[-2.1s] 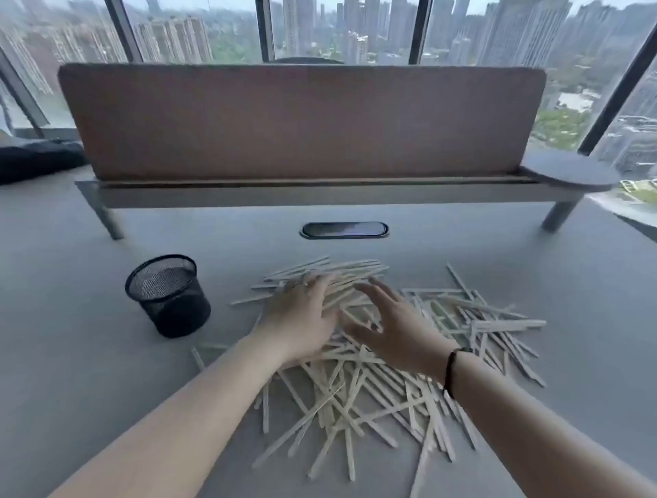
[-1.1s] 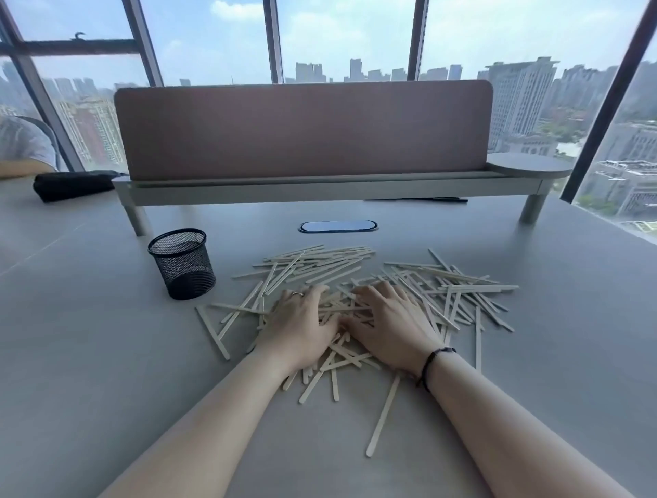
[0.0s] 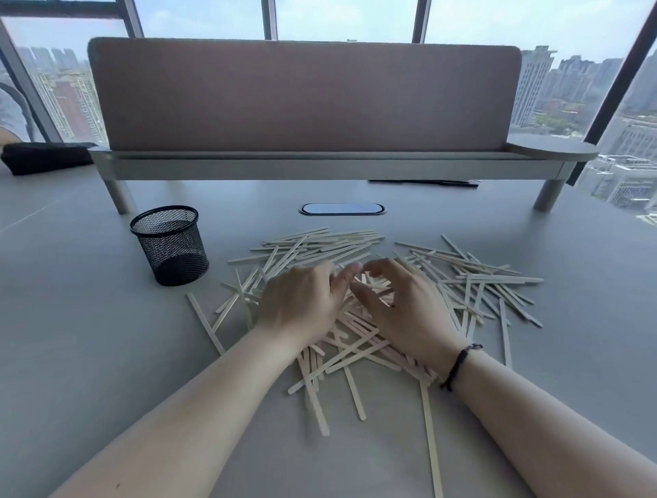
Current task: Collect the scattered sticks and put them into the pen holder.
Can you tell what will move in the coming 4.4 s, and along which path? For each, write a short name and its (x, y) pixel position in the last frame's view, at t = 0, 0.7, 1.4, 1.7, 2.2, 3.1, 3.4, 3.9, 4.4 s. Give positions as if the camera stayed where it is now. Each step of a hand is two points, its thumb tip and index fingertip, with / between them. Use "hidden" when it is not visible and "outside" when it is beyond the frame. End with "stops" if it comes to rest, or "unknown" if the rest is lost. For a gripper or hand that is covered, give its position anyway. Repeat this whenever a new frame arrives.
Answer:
bunch of wooden sticks: (318, 298) (339, 285) (341, 302) (347, 295) (270, 250) (287, 271) (289, 272) stops
left hand: (357, 262)/(326, 293) (347, 236)/(320, 286) (352, 251)/(323, 305) (364, 251)/(335, 304) (295, 220)/(283, 272) (310, 238)/(300, 287) (312, 239)/(303, 287) (314, 241)/(306, 290) (318, 242)/(308, 291)
right hand: (355, 283)/(360, 272) (329, 299)/(334, 293) (334, 320)/(339, 305) (340, 304)/(348, 299) (323, 358)/(338, 278) (331, 340)/(344, 301) (354, 322)/(346, 304) (364, 305)/(350, 292) (344, 305)/(354, 315)

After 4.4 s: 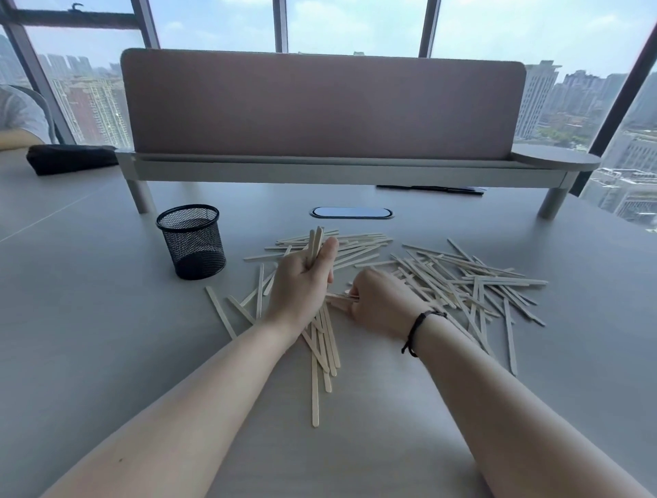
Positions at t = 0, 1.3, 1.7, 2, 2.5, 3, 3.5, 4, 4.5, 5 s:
bunch of wooden sticks: (311, 267) (300, 261) (314, 267) (316, 268) (316, 267) (266, 234) (128, 164) (178, 233) (178, 233) hidden
bunch of wooden sticks: (359, 302) (385, 247) (385, 258) (388, 270) (390, 283) (394, 271) (316, 282) (232, 210) (188, 204) hidden
left hand: (335, 239)/(324, 284) (318, 227)/(318, 278) (335, 236)/(330, 285) (337, 237)/(331, 286) (340, 241)/(322, 285) (291, 205)/(276, 255) (138, 122)/(155, 164) (181, 164)/(176, 168) (107, 177)/(119, 186) (279, 276)/(267, 256)
right hand: (356, 300)/(366, 309) (356, 232)/(384, 259) (355, 229)/(380, 265) (358, 237)/(389, 276) (358, 233)/(390, 266) (370, 223)/(400, 269) (293, 236)/(325, 269) (216, 156)/(233, 186) (171, 138)/(182, 165) (303, 208)/(300, 208)

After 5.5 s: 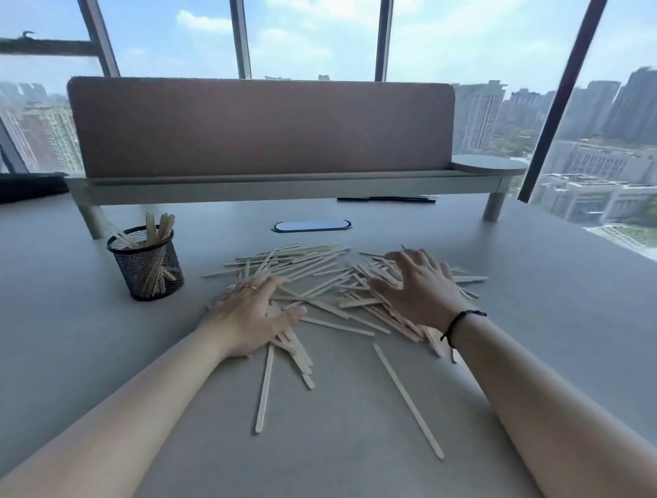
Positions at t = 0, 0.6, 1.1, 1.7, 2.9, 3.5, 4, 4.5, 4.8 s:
bunch of wooden sticks: hidden hidden hidden hidden (333, 298) (330, 298) (336, 296) (345, 290) (353, 285)
pile of loose wooden sticks: (334, 293) (335, 296) (315, 304) (308, 300) (297, 300) (297, 301) (300, 300) (303, 302) (307, 303)
left hand: (305, 307)/(289, 281) (317, 302)/(303, 290) (314, 293)/(302, 283) (297, 304)/(292, 284) (310, 330)/(297, 290) (324, 324)/(301, 265) (325, 324)/(301, 265) (312, 304)/(289, 254) (310, 304)/(297, 281)
right hand: (370, 278)/(384, 259) (357, 280)/(376, 270) (322, 286)/(324, 270) (342, 379)/(322, 280) (327, 311)/(326, 288) (327, 301)/(318, 289) (321, 301)/(339, 289) (326, 294)/(349, 286) (333, 294)/(357, 290)

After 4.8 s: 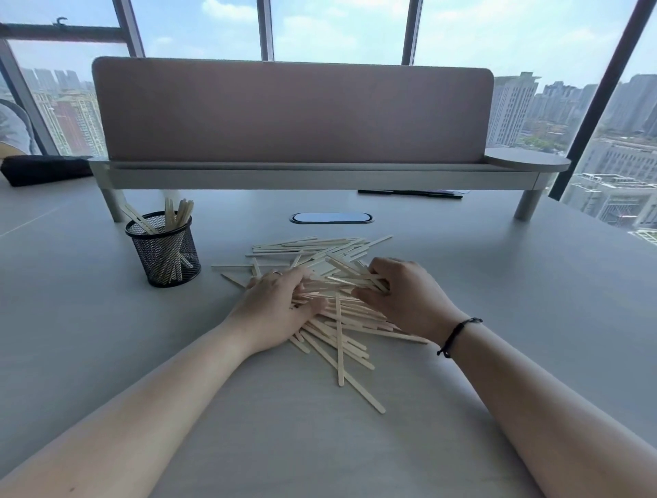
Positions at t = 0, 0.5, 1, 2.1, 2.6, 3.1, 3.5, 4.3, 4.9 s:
bunch of wooden sticks: (375, 282) (389, 252) (386, 251) (405, 245) (402, 248) (408, 246) (432, 242) (359, 245) (353, 248)
bunch of wooden sticks: hidden hidden hidden (326, 325) (321, 324) (316, 315) (327, 276) (286, 239) (307, 251)
left hand: (329, 301)/(315, 275) (359, 335)/(342, 272) (384, 328)/(369, 303) (388, 325)/(359, 311) (388, 315)/(341, 314) (382, 308)/(329, 308) (370, 292)/(321, 291) (316, 218)/(290, 253) (347, 231)/(327, 259)
right hand: (353, 291)/(379, 288) (367, 250)/(391, 264) (364, 245)/(394, 266) (384, 227)/(397, 252) (384, 231)/(385, 255) (386, 223)/(395, 249) (418, 217)/(411, 239) (343, 228)/(349, 252) (338, 245)/(332, 249)

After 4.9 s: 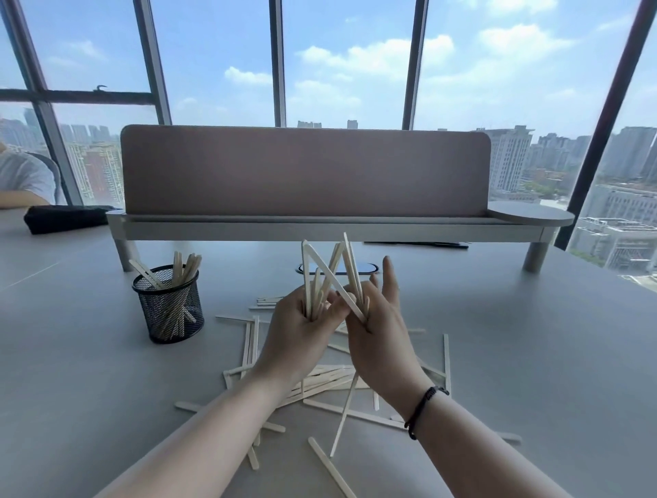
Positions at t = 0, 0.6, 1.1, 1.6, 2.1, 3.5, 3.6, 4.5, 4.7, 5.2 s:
bunch of wooden sticks: (359, 308) (380, 297) (362, 301) (367, 274) (355, 303) (334, 323) (319, 307) (176, 231) (169, 228) (174, 260)
bunch of wooden sticks: (312, 313) (311, 318) (298, 315) (290, 306) (294, 311) (248, 324) (231, 312) (123, 242) (129, 241) (154, 274)
left hand: (353, 294)/(332, 321) (342, 295)/(325, 324) (324, 290)/(307, 331) (327, 275)/(329, 285) (332, 277)/(334, 278) (277, 283)/(262, 329) (258, 269)/(244, 320) (135, 206)/(134, 245) (143, 212)/(138, 243) (155, 229)/(160, 242)
right hand: (344, 304)/(338, 309) (368, 278)/(367, 286) (338, 272)/(335, 303) (340, 249)/(359, 289) (332, 284)/(338, 308) (303, 282)/(327, 317) (293, 265)/(313, 304) (172, 180)/(167, 220) (177, 169)/(168, 207) (153, 218)/(165, 226)

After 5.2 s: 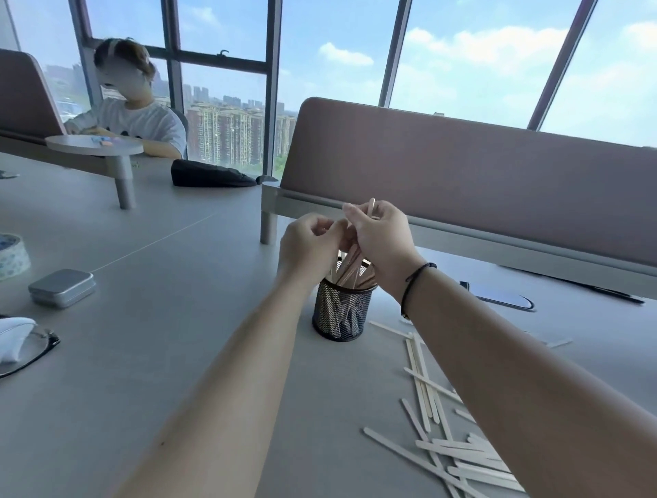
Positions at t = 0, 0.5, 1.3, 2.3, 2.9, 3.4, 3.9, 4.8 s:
black mesh pen holder: (344, 306) (363, 328) (414, 396) (473, 442) stops
bunch of wooden sticks: (355, 257) (380, 290) (425, 341) hidden hidden hidden hidden hidden
bunch of wooden sticks: (333, 267) (363, 294) (411, 342) hidden hidden hidden hidden hidden
pile of loose wooden sticks: (443, 406) (443, 406) (443, 406) (471, 396) (458, 381) (455, 375) (455, 379) (449, 381)
left hand: (345, 220)/(344, 234) (358, 251)/(367, 269) (444, 288)/(447, 289) (578, 366)/(577, 355) (562, 437)/(539, 401) (572, 468)/(491, 394) (591, 421)/(540, 406) (529, 410)/(503, 406)
right hand: (345, 207)/(353, 218) (385, 259)/(372, 265) (437, 256)/(409, 296) outside/(444, 485) (566, 459)/(530, 385) (613, 446)/(610, 409) (563, 448)/(541, 400) outside

